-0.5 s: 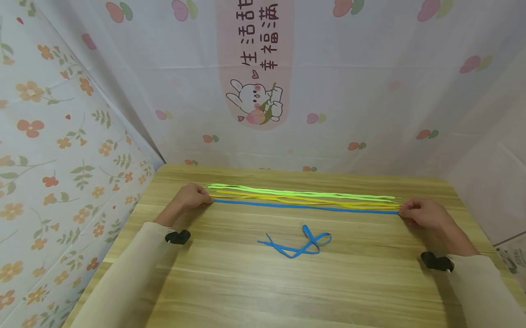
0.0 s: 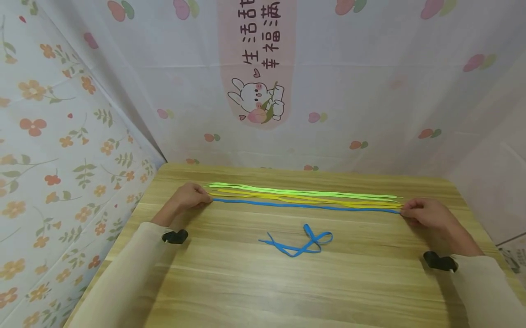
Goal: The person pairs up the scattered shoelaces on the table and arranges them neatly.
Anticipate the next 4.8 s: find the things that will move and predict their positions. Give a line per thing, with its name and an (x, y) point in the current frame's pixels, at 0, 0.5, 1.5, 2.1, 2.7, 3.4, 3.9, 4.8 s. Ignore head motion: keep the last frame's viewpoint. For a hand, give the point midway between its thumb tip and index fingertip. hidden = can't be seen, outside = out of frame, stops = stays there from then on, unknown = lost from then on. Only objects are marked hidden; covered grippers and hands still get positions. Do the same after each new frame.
blue shoelace: (307, 243) (307, 243) (305, 245) (289, 251) (302, 245) (315, 247) (313, 243) (305, 227)
left hand: (211, 201) (212, 205) (275, 241) (276, 244) (267, 245) (244, 239) (230, 230) (216, 223)
right hand: (408, 213) (404, 219) (326, 239) (300, 249) (315, 239) (351, 225) (375, 235) (395, 234)

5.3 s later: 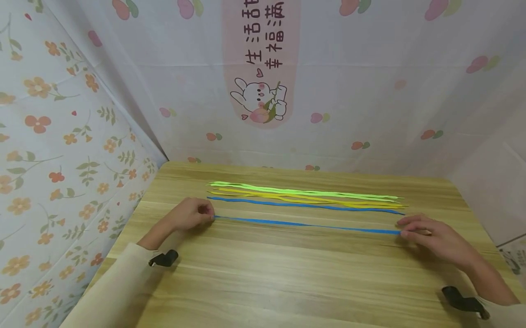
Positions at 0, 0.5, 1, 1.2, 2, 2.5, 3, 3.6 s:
blue shoelace: (307, 225) (309, 225) (310, 222) (308, 219) (307, 213) stops
left hand: (214, 218) (212, 216) (212, 212) (212, 210) (211, 204) stops
right hand: (405, 234) (413, 237) (415, 231) (412, 228) (411, 222) stops

